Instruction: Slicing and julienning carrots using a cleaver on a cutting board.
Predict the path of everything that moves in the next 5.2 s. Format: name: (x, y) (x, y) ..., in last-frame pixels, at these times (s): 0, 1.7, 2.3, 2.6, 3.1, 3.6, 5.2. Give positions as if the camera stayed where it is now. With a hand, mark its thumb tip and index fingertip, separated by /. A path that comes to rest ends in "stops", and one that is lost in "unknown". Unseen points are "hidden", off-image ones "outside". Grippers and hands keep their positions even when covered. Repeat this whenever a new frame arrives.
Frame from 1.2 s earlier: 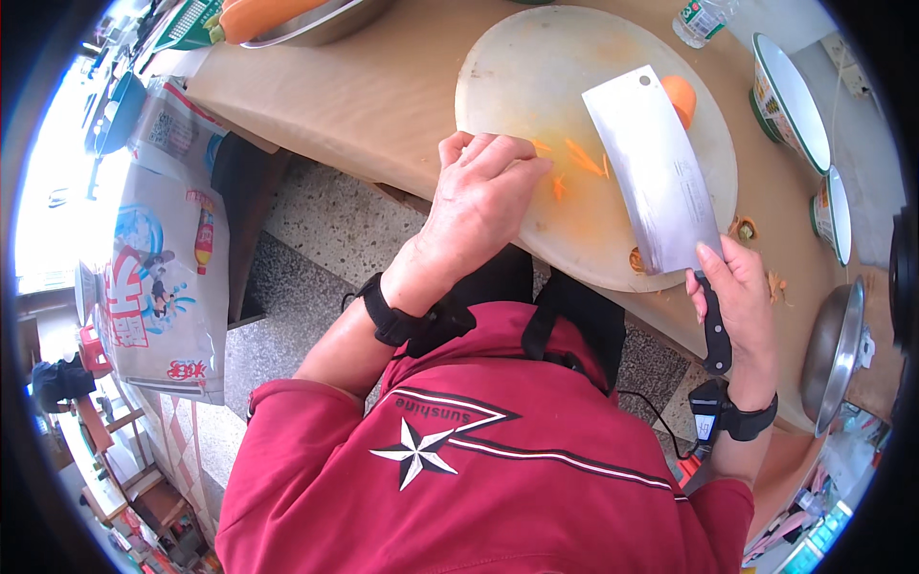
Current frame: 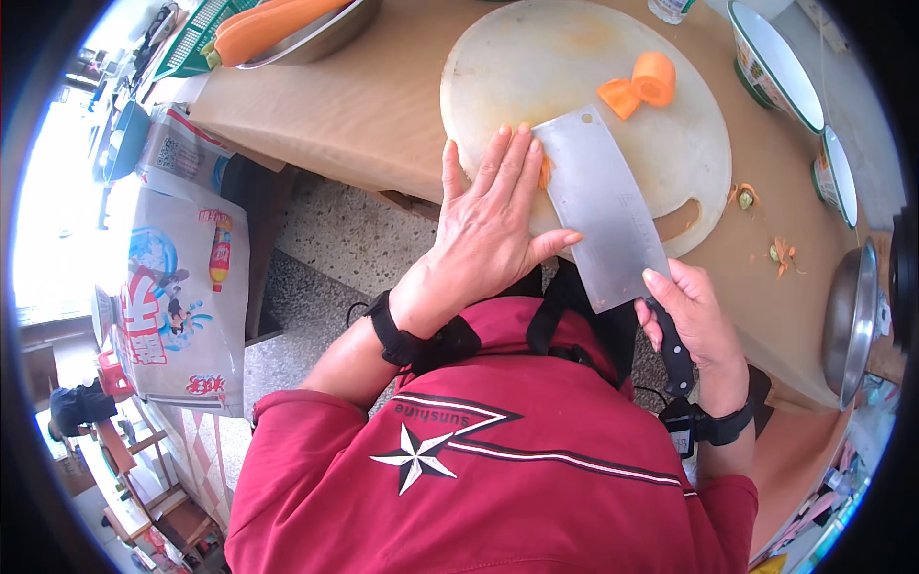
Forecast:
steel cleaver with black handle: (612, 232) (595, 247) (587, 252) (604, 247) (593, 248) hidden outside
small bunch of carrot shreds: (546, 171) (551, 178) (545, 176) (565, 175) (550, 181) hidden outside
left hand: (576, 242)/(529, 146) (540, 219)/(501, 146) (475, 163)/(483, 145) (488, 167)/(489, 154) (498, 163)/(500, 156) (452, 179)/(450, 169) outside
right hand: (650, 269)/(634, 286) (636, 284)/(616, 295) (630, 286)/(611, 292) (645, 285)/(626, 289) (637, 288)/(618, 293) unknown

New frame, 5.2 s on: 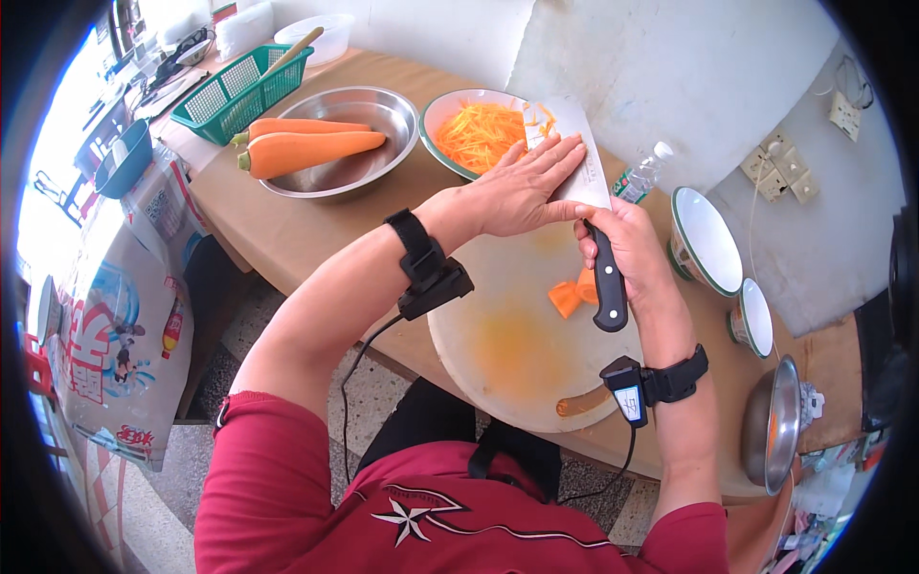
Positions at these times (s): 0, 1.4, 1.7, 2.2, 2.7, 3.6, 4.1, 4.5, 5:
steel cleaver with black handle: (579, 175) (562, 175) (569, 188) (578, 194) (626, 237) (615, 223) (653, 345) (640, 359) (637, 354)
left hand: (587, 217)/(576, 145) (463, 125)/(474, 122) (512, 148)/(521, 133) (527, 172)/(533, 145) (486, 137)/(493, 123) (506, 171)/(513, 140) (496, 133)/(512, 124) (559, 252)/(561, 240) (551, 302)/(542, 275)
right hand: (585, 205)/(579, 216) (606, 244)/(604, 212) (608, 233)/(600, 201) (608, 228)/(599, 196) (663, 296)/(662, 263) (657, 282)/(656, 249) (666, 397)/(675, 372) (648, 416)/(661, 388) (644, 411)/(659, 387)

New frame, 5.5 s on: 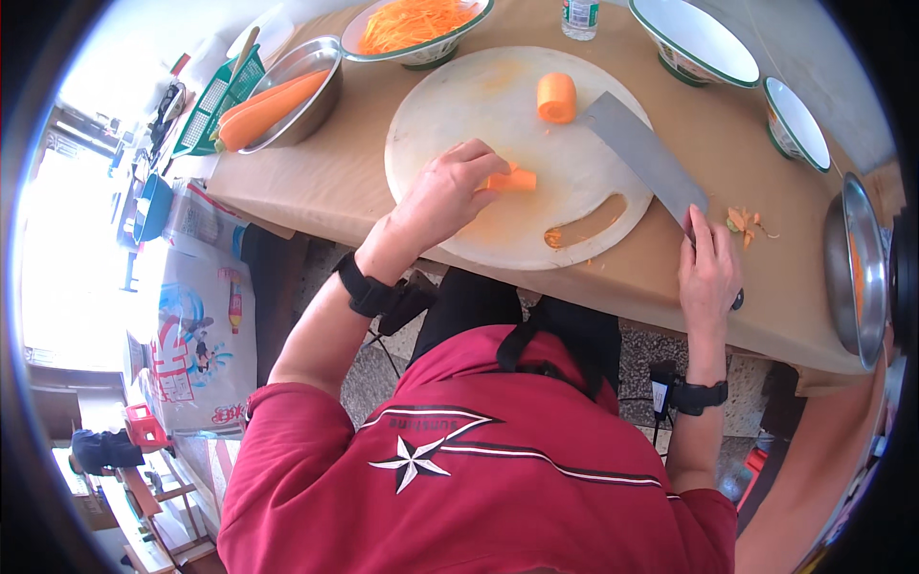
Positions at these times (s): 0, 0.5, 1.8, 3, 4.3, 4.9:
steel cleaver with black handle: (658, 172) (663, 166) (662, 167) (663, 165) (656, 147) (523, 179)
flat carrot piece: (510, 179) (510, 179) (509, 181) (509, 179) (447, 163) (479, 193)
left hand: (496, 193)/(501, 170) (499, 187)/(498, 159) (490, 167)/(502, 162) (500, 192)/(501, 163) (460, 174)/(448, 159) (498, 203)/(492, 166)
right hand: (690, 241)/(693, 208) (695, 233)/(698, 203) (693, 235)/(698, 207) (694, 231)/(699, 204) (675, 234)/(680, 202) (563, 247)/(567, 229)

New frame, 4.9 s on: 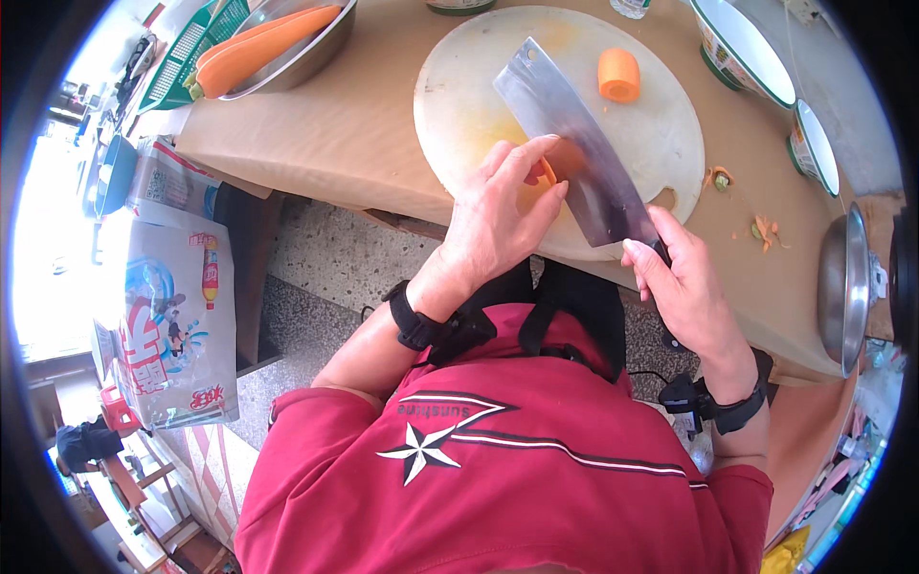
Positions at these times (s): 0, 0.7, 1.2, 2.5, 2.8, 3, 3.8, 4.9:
steel cleaver with black handle: (586, 161) (596, 169) (595, 175) (574, 157) (558, 141) (549, 118) (657, 159) (616, 166)
flat carrot piece: (541, 171) (547, 168) (554, 170) (543, 170) (548, 169) (534, 163) (554, 162) (522, 158)
left hand: (553, 182)/(552, 140) (552, 185)/(546, 140) (551, 193)/(553, 145) (539, 190)/(537, 154) (550, 190)/(542, 154) (527, 192)/(529, 162) (548, 179)/(550, 146) (519, 204)/(531, 187)
right hand: (628, 244)/(624, 221) (651, 265)/(645, 237) (652, 272)/(646, 235) (623, 243)/(627, 216) (605, 212)/(612, 198) (602, 186)/(606, 173) (695, 250)/(694, 234) (678, 243)/(677, 223)

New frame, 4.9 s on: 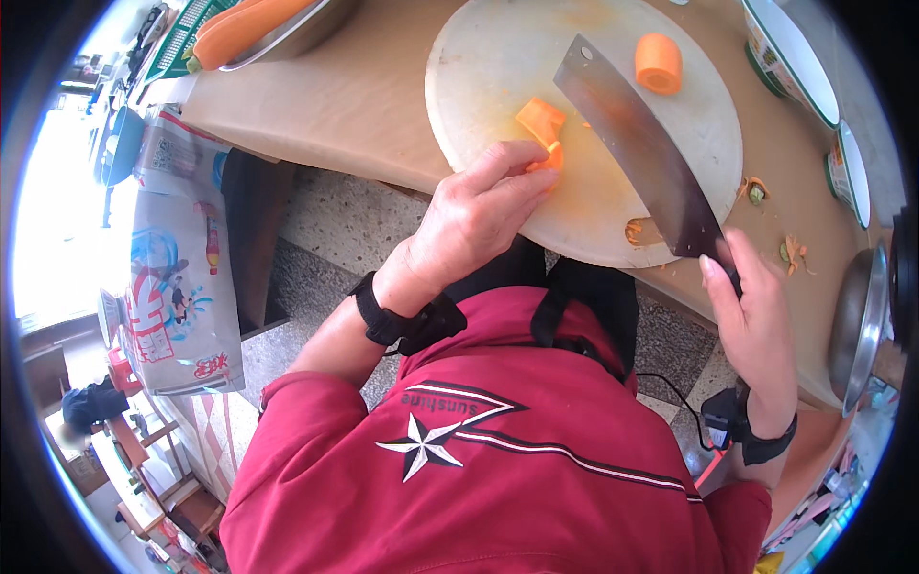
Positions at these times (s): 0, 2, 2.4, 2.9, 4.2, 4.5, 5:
steel cleaver with black handle: (649, 165) (600, 182) (597, 181) (605, 186) (600, 183) (599, 181) (594, 174)
flat carrot piece: (546, 143) (540, 167) (537, 165) (541, 167) (552, 173) stops
right hand: (707, 262)/(709, 239) (659, 292)/(658, 266) (659, 300)/(656, 267) (666, 307)/(664, 271) (663, 313)/(665, 263) (658, 306)/(662, 256) (657, 297)/(661, 255)

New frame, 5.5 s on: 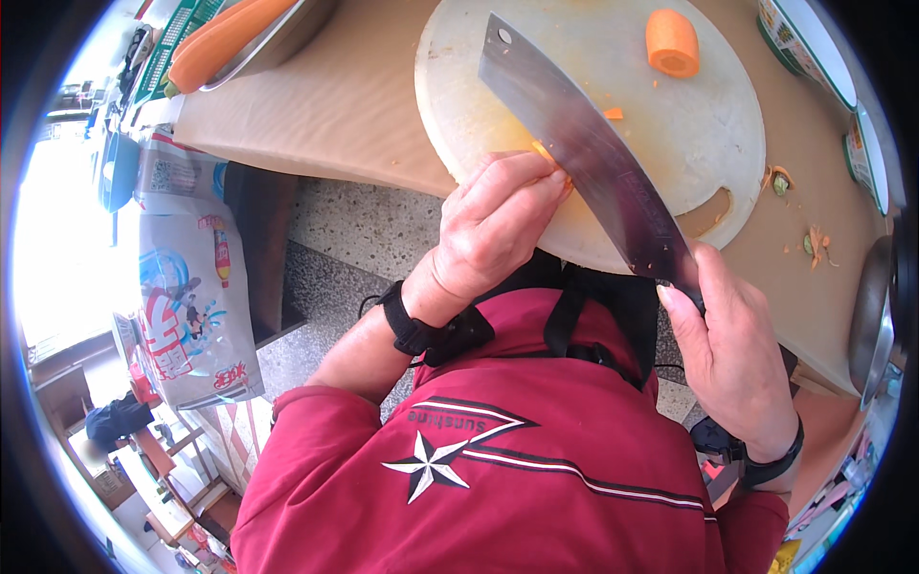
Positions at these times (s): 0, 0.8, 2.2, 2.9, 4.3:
steel cleaver with black handle: (597, 166) (595, 164) (590, 142) (600, 141) (619, 120)
left hand: (555, 188)/(562, 176) (554, 186)/(561, 174) (539, 183)/(541, 166) (538, 181)/(541, 169) (534, 175)/(541, 154)
right hand: (666, 298)/(674, 256) (662, 295)/(673, 254) (651, 241)/(662, 236) (656, 211)/(652, 221) (672, 175)/(674, 194)

